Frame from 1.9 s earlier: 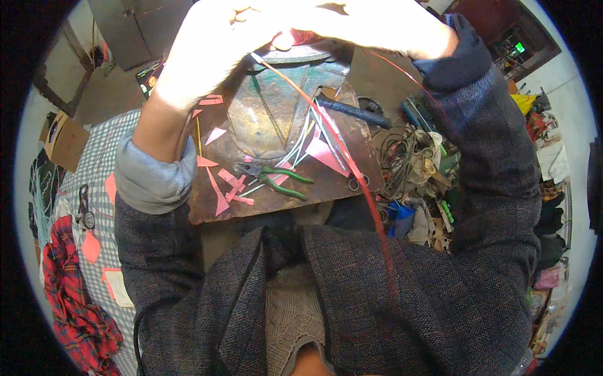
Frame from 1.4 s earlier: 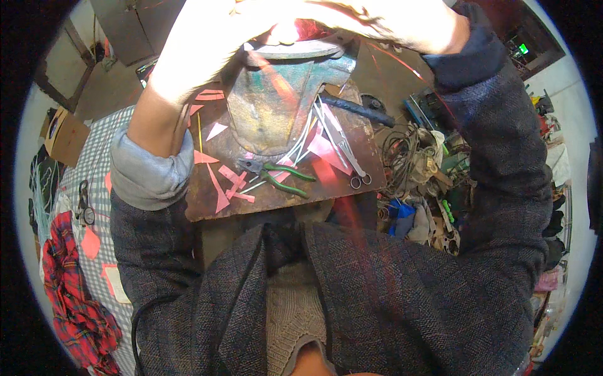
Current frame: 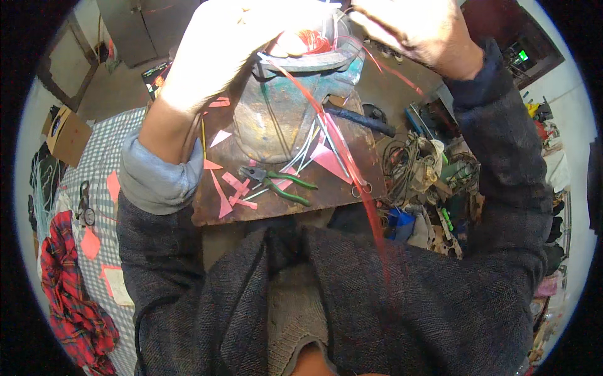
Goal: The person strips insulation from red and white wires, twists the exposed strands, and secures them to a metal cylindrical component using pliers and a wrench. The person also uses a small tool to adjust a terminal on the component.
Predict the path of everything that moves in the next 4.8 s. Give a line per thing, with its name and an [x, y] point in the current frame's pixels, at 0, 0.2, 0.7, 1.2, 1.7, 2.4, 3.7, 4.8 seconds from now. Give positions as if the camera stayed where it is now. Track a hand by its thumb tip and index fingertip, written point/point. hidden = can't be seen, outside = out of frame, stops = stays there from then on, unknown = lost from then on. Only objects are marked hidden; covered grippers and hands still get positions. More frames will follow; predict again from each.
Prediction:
red wire lead with white sleeve: hidden hidden hidden hidden hidden [206, 10] [211, 30] [203, 38]
long red wire strands: [332, 127] [383, 109] [368, 116] [364, 123] [378, 128] [380, 100] stops
left hand: [302, 14]/[314, 3] [293, 10]/outside [293, 19]/[302, 3] [297, 23]/[311, 2] [302, 20]/[314, 1] outside outside outside
right hand: [352, 19]/[367, 12] [325, 23]/[328, 36] outside outside/[353, 11] [353, 5]/[359, 0] [429, 139]/[422, 131] [394, 174]/[389, 170] [380, 180]/[373, 178]

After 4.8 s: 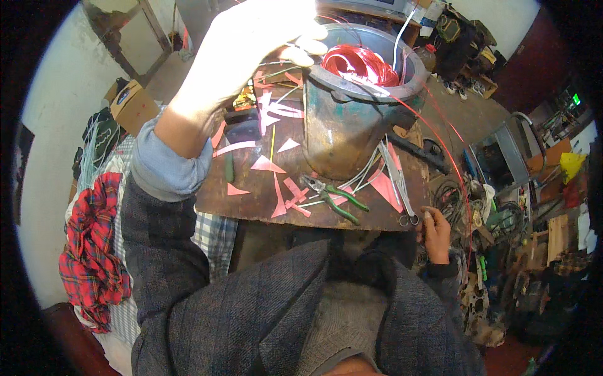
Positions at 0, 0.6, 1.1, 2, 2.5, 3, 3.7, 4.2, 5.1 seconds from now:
long steel scissors: [401, 190] [401, 190] [401, 190] [401, 190] [401, 190] [421, 189] [409, 203] [408, 183] [400, 124]
red wire lead with white sleeve: [294, 56] [313, 15] stops
long red wire strands: [433, 133] [433, 133] hidden hidden hidden hidden [412, 10] [386, 16] [374, 13]
left hand: [294, 16]/[306, 18] [339, 50]/[354, 5] [398, 49]/[389, 48] [397, 51]/[387, 58] unknown
right hand: [427, 214]/[421, 210] [390, 194]/[393, 179] [411, 186]/[412, 178] [414, 185]/[414, 175] [407, 210]/[407, 205] [405, 213]/[415, 206] [407, 234]/[415, 225] [409, 263]/[423, 224] [404, 176]/[420, 120]

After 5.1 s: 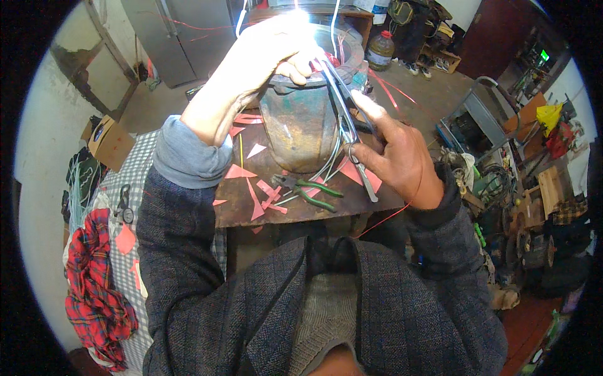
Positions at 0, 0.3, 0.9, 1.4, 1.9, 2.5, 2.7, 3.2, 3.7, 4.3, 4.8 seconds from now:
long steel scissors: [342, 102] [340, 98] [350, 93] [351, 92] [363, 77] [367, 130] [356, 137] [370, 126] [335, 199] [346, 193] [402, 178]
long red wire strands: [297, 9] [299, 9] hidden hidden hidden hidden hidden hidden [367, 30] hidden hidden
left hand: [304, 43]/[316, 37] [308, 40]/[315, 36] [318, 41]/[318, 42] [327, 44]/[329, 50] [339, 52]/[338, 60] [319, 37]/[330, 43] [335, 37]/[346, 35] [336, 42]/[348, 36] [237, 83]/[247, 73] [318, 39]/[318, 15] unknown
right hand: [359, 150]/[361, 95] [355, 138]/[361, 84] [366, 146]/[374, 90] [363, 137]/[371, 88] [367, 137]/[375, 103] [364, 208]/[361, 184] [368, 221]/[359, 202] [405, 173]/[366, 180] [375, 243]/[371, 220] [367, 217]/[370, 203] [410, 208]/[416, 197]

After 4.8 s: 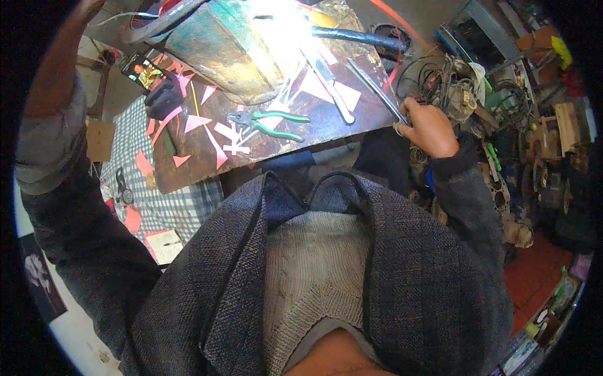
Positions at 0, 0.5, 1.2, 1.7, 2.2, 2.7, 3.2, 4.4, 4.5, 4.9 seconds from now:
green-handled pliers: [264, 122] [264, 122] [328, 141] outside outside outside outside outside outside outside
long steel scissors: [379, 92] [360, 88] stops
right hand: [401, 127]/[408, 113] [326, 116]/[329, 110] [346, 176]/[353, 155] [472, 11]/outside outside outside outside outside outside outside

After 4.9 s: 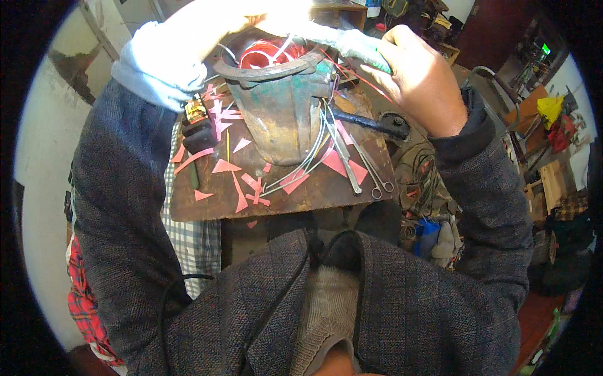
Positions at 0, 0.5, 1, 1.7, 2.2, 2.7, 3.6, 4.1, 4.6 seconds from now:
green-handled pliers: [349, 42] [380, 72] [403, 166] [373, 174] [375, 167] [373, 150] [348, 139] stops
right hand: [372, 69]/[378, 51] [422, 97]/[422, 90] [425, 186]/[430, 187] [409, 198]/[412, 199] [404, 196]/[408, 196] [398, 178]/[409, 176] [382, 169]/[387, 164] [381, 165]/[384, 159] [385, 165]/[390, 163]

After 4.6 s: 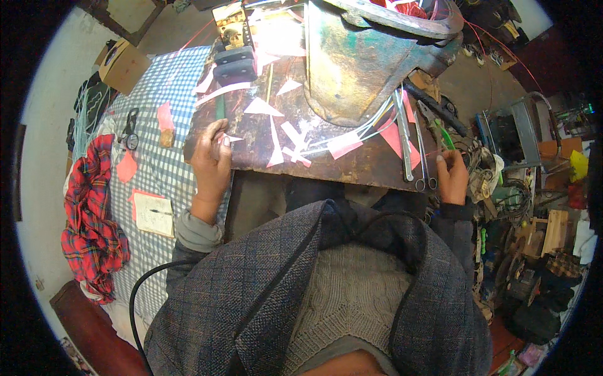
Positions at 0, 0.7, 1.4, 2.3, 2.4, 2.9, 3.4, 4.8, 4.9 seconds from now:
thin dark scraping blade: [440, 149] [367, 179] [388, 174] [399, 174] [399, 174] [391, 177] [388, 180] stops
left hand: [226, 140]/[221, 121] [340, 176]/[341, 167] [350, 178]/[354, 177] [340, 169]/[342, 161] [339, 169]/[341, 160] [336, 168]/[338, 160] [338, 170]/[341, 161] [344, 180]/[341, 188] [343, 180]/[341, 188]
right hand: [440, 158]/[444, 157] [383, 184]/[382, 175] [380, 177]/[377, 168] [378, 176]/[368, 171] [377, 176]/[368, 173] [370, 183]/[365, 176] [367, 185]/[362, 181] stops

